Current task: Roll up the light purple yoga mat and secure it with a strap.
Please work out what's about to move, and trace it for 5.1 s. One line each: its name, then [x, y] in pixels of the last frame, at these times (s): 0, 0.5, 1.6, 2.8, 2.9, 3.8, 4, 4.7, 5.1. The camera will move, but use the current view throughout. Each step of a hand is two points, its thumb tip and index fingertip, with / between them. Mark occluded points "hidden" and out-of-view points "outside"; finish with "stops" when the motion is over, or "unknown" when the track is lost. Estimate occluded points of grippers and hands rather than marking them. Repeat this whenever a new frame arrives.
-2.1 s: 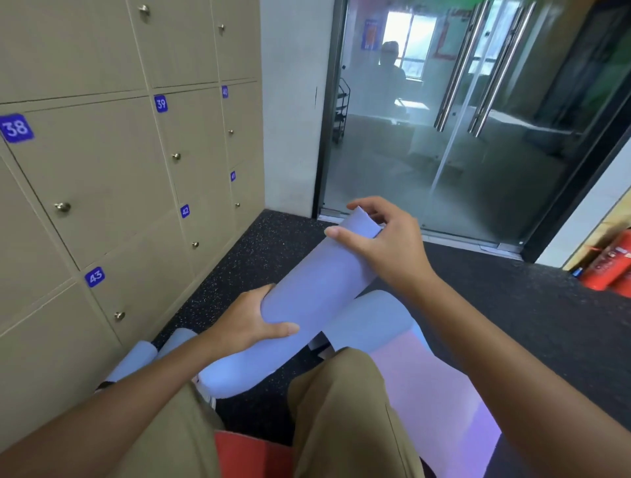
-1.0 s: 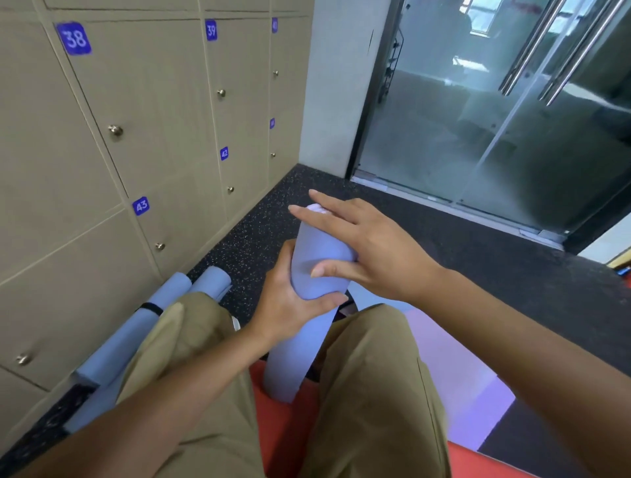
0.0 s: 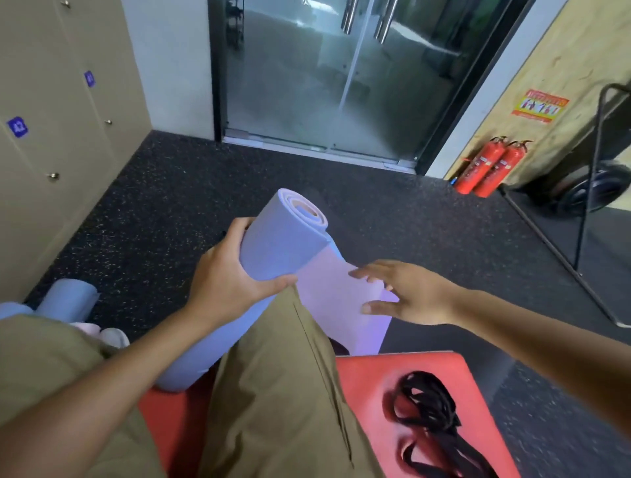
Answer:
light purple yoga mat: [246, 291] [246, 289] [247, 291] [247, 291] [246, 291] [245, 292] [245, 289] [171, 278] [137, 278]
black elastic strap: [426, 394] [426, 394] [447, 416] [427, 350] [409, 332] [357, 250] [333, 207] [115, 203] [61, 204]
left hand: [295, 281]/[263, 229] [298, 280]/[264, 231] [302, 280]/[269, 232] [301, 280]/[268, 230] [301, 279]/[268, 230] [297, 279]/[264, 231] [290, 277]/[257, 230] [192, 261]/[153, 217] [58, 173]/[30, 171]
right hand: [361, 308]/[349, 273] [401, 381]/[398, 368] [424, 401]/[426, 398] [414, 323]/[403, 336] [411, 311]/[389, 316] [342, 258]/[345, 226] [316, 235]/[322, 188] [166, 236]/[108, 179] [111, 254]/[68, 177]

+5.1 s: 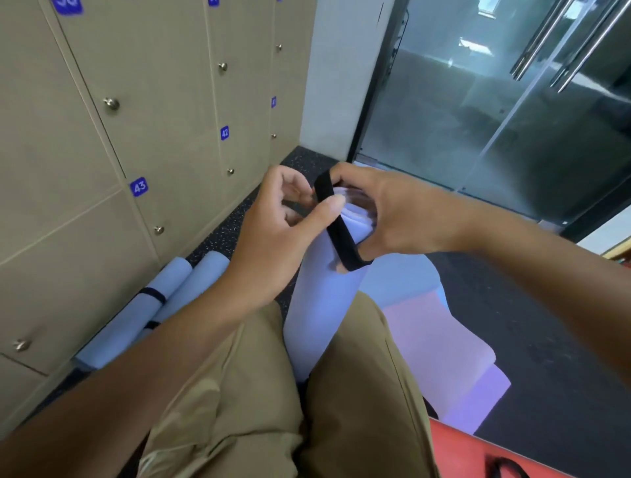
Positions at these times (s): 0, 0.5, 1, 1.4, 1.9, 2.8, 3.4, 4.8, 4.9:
light purple yoga mat: [325, 286] [322, 289] [324, 287] [327, 282] [332, 277] [332, 277] [333, 277] [209, 221] [198, 234]
black elastic strap: [338, 225] [331, 229] [331, 244] [328, 251] [347, 236] [313, 309] [309, 311] [202, 245] [190, 259]
left hand: [336, 199]/[308, 191] [335, 186]/[310, 179] [291, 200]/[316, 201] [275, 199]/[298, 194] [305, 194]/[330, 189] [293, 277]/[302, 274] [332, 289]/[321, 243] [228, 229]/[207, 210] [218, 243]/[197, 225]
right hand: [337, 267]/[325, 199] [326, 273]/[328, 189] [331, 268]/[329, 152] [340, 277]/[362, 146] [356, 260]/[408, 127] [324, 322]/[337, 246] [327, 319]/[327, 260] [296, 248]/[297, 215] [289, 250]/[290, 220]

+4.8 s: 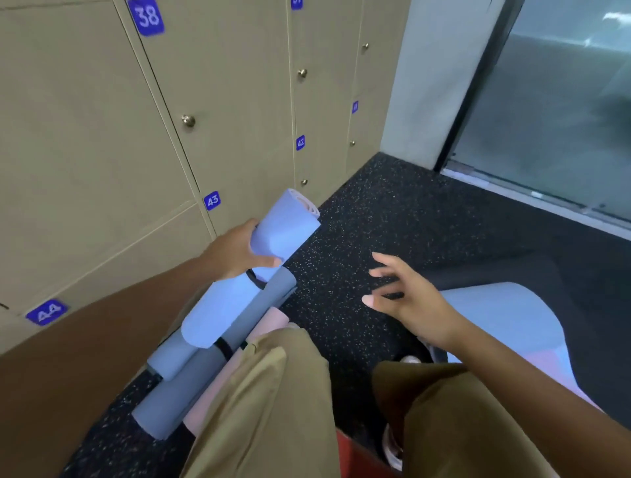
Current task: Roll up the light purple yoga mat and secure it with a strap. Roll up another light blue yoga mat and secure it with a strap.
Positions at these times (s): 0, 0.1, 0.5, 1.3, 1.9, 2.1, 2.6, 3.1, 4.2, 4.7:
light purple yoga mat: [251, 271] [240, 284] [237, 305] [280, 292] stops
black elastic strap: [255, 279] [245, 290] [235, 316] [249, 319] stops
light blue yoga mat: [503, 317] [503, 317] [503, 317] [503, 317] [503, 317] [503, 317] [485, 322] [490, 314] [468, 258] [434, 217]
left hand: [285, 263]/[266, 235] [275, 274]/[257, 249] [253, 290]/[230, 294] [260, 288]/[249, 277] [377, 268]/[370, 254] [400, 287]/[394, 274] [396, 299]/[390, 289] [397, 297]/[390, 288] [572, 316]/[498, 207] [516, 289]/[500, 225]
right hand: [365, 299]/[370, 253] [356, 296]/[361, 255] [327, 284]/[327, 256] [333, 290]/[332, 269] [425, 291]/[428, 274] [448, 310]/[456, 293] [433, 335]/[448, 309] [478, 318]/[476, 313] outside [630, 266]/[595, 265]

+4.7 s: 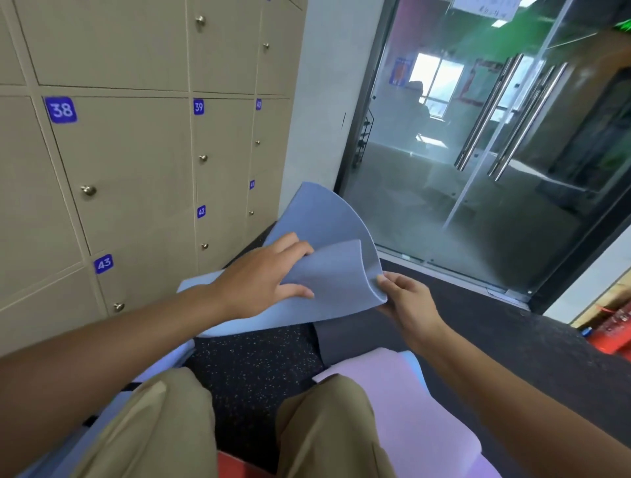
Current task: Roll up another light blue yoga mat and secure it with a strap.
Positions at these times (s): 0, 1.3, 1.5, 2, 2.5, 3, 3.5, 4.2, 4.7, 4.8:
light blue yoga mat: [301, 266] [250, 338] [251, 334] [243, 380] [238, 424] [243, 424] [241, 417] [244, 414] [241, 409] [243, 409]
left hand: [317, 292]/[309, 260] [238, 333]/[218, 344] [240, 325]/[227, 328] outside outside outside outside outside outside outside
right hand: [380, 280]/[369, 282] [320, 368]/[314, 324] [331, 337]/[307, 318] outside outside outside outside outside outside outside

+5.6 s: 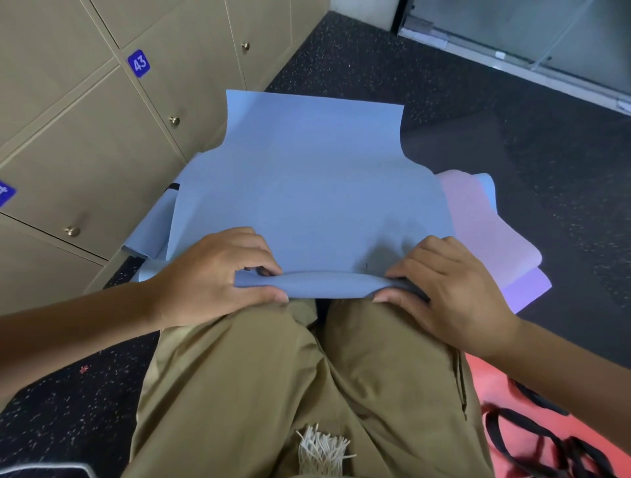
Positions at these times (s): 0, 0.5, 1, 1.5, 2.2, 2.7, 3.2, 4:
light blue yoga mat: [311, 202] [309, 190] [312, 181] [313, 177] [313, 170] [309, 169] [316, 165] [315, 154]
left hand: [289, 295]/[279, 282] [286, 255]/[270, 256] [285, 245]/[286, 237] [288, 230]/[277, 234] [295, 224]/[279, 231] [294, 215]/[286, 211] [301, 209]/[288, 208] [309, 188]/[293, 191]
right hand: [378, 282]/[396, 273] [375, 256]/[400, 255] [381, 235]/[399, 239] [377, 242]/[398, 236] [375, 224]/[395, 223] [367, 222]/[375, 202] [372, 208]/[384, 206] [371, 174]/[381, 184]

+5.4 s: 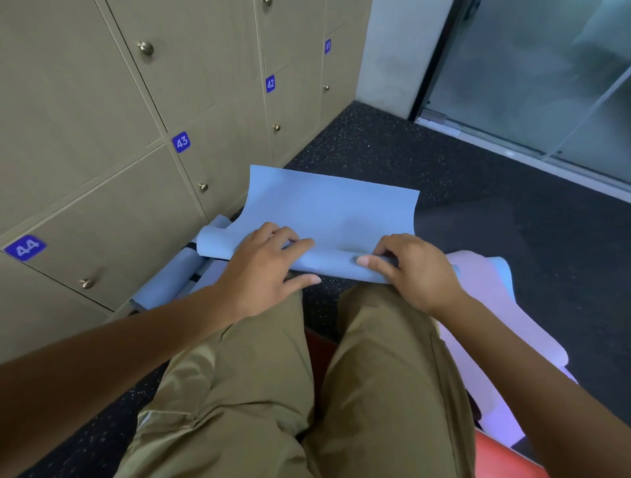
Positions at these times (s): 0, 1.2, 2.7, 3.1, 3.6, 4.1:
light blue yoga mat: [320, 235] [329, 240] [370, 337] [344, 381] [345, 378] [337, 364]
left hand: [316, 272]/[306, 244] [324, 263]/[304, 223] [350, 415]/[295, 327] outside/[276, 423] outside/[285, 396] [331, 429]/[319, 381]
right hand: [362, 255]/[380, 264] [351, 244]/[379, 256] [420, 402]/[489, 372] outside/[437, 441] [378, 477]/[412, 406] [378, 452]/[393, 405]

